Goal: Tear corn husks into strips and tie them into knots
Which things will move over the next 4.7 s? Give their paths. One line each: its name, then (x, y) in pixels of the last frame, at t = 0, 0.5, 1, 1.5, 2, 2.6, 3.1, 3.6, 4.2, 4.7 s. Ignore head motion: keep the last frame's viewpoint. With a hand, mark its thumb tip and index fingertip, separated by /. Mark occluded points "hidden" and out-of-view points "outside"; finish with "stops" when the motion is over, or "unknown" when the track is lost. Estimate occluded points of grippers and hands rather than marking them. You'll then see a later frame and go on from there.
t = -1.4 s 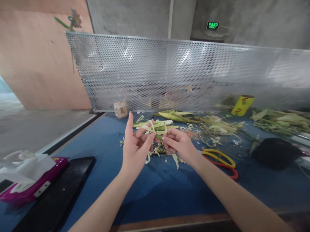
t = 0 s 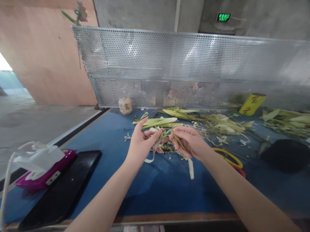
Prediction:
pale green corn husk strip: (166, 131) (165, 136) (164, 134) (161, 126) (161, 131) (167, 133) (169, 133) (169, 137) (167, 137) (164, 138)
left hand: (162, 131)/(148, 117) (164, 132)/(146, 115) (162, 132)/(144, 114) (157, 130)/(149, 116) (165, 133)/(154, 118) (162, 132)/(151, 117) (165, 133)/(153, 117) (168, 137)/(154, 119) (164, 134)/(152, 119) (162, 133)/(150, 120)
right hand: (173, 131)/(172, 138) (169, 138)/(165, 141) (175, 143)/(164, 143) (180, 131)/(175, 125) (157, 151)/(153, 151) (172, 128)/(169, 132) (174, 125)/(175, 134) (170, 130)/(172, 138) (169, 131)/(170, 139) (168, 148)/(164, 136)

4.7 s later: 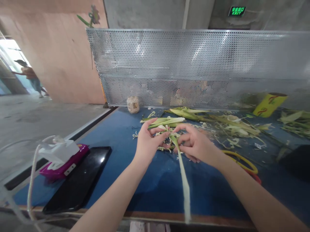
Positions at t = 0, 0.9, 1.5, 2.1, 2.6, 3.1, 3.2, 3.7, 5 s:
pale green corn husk strip: (173, 137) (179, 137) (177, 137) (175, 137) (176, 142) (177, 141) (178, 140) (181, 141) (175, 141)
left hand: (172, 132)/(159, 119) (181, 143)/(171, 121) (176, 140)/(166, 124) (174, 138)/(163, 123) (176, 145)/(170, 125) (180, 142)/(172, 124) (179, 141)/(169, 122) (180, 148)/(164, 116) (176, 145)/(155, 116)
right hand: (178, 148)/(174, 135) (181, 132)/(180, 134) (179, 138)/(182, 144) (181, 141)/(179, 142) (177, 139)/(177, 143) (184, 126)/(177, 136) (184, 125)/(179, 133) (178, 136)/(184, 147) (179, 139)/(176, 141)

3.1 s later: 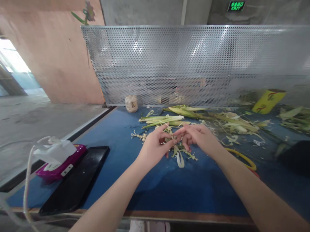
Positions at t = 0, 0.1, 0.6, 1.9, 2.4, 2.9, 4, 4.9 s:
pale green corn husk strip: (175, 139) (176, 138) (179, 140) (173, 140) (174, 146) (175, 147) (172, 144) (169, 134)
left hand: (177, 141)/(170, 123) (177, 140)/(167, 121) (178, 147)/(161, 115) (174, 143)/(152, 115) (175, 144)/(156, 114) (174, 144)/(156, 115) (175, 144)/(155, 116) (171, 131)/(156, 121)
right hand: (181, 124)/(175, 135) (182, 123)/(177, 132) (176, 135)/(182, 145) (177, 137)/(174, 139) (174, 140)/(175, 142) (172, 141)/(173, 143) (177, 141)/(169, 137) (167, 145)/(169, 157)

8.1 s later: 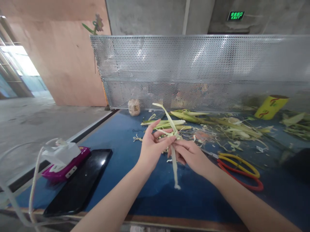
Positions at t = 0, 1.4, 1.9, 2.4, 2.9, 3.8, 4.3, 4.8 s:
pale green corn husk strip: (175, 137) (180, 140) (176, 138) (177, 141) (177, 139) (181, 140) stops
left hand: (176, 137)/(161, 121) (182, 142)/(165, 122) (174, 134)/(156, 118) (174, 136)/(154, 113) (170, 132)/(153, 113) (175, 135)/(158, 119) (178, 141)/(165, 122) (183, 145)/(166, 124)
right hand: (172, 143)/(170, 156) (185, 128)/(186, 136) (176, 138)/(170, 137) (173, 142)/(173, 146) (179, 134)/(180, 142) (177, 138)/(174, 141) (178, 137)/(178, 136) (177, 136)/(170, 137)

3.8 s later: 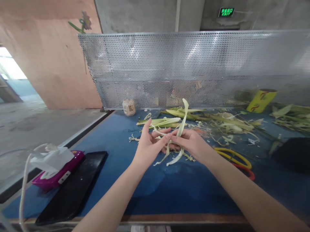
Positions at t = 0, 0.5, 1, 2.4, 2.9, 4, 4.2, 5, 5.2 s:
left hand: (169, 133)/(152, 118) (172, 139)/(159, 121) (176, 142)/(160, 123) (170, 136)/(155, 119) (170, 136)/(157, 118) (176, 142)/(163, 121) (177, 146)/(164, 122) (168, 134)/(159, 122) (166, 131)/(155, 119)
right hand: (170, 136)/(168, 139) (171, 135)/(172, 134) (171, 134)/(164, 135) (175, 137)/(174, 142) (178, 138)/(180, 146) (175, 142)/(168, 131) (172, 142)/(164, 136) (176, 133)/(170, 135) (177, 132)/(171, 134)

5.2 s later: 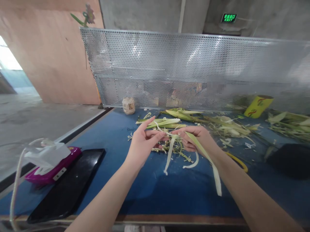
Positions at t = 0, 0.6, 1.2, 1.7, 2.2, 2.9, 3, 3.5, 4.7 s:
left hand: (167, 131)/(156, 118) (172, 137)/(161, 121) (168, 144)/(164, 132) (176, 150)/(175, 159) (173, 137)/(177, 139) (168, 129)/(173, 131) (171, 131)/(174, 131) (169, 132)/(170, 145) (166, 131)/(170, 134)
right hand: (178, 132)/(172, 134) (177, 133)/(171, 133) (180, 131)/(174, 132) (181, 129)/(175, 127) (179, 132)/(172, 130) (174, 132)/(164, 136) (179, 126)/(165, 137) (174, 132)/(164, 131) (178, 127)/(168, 127)

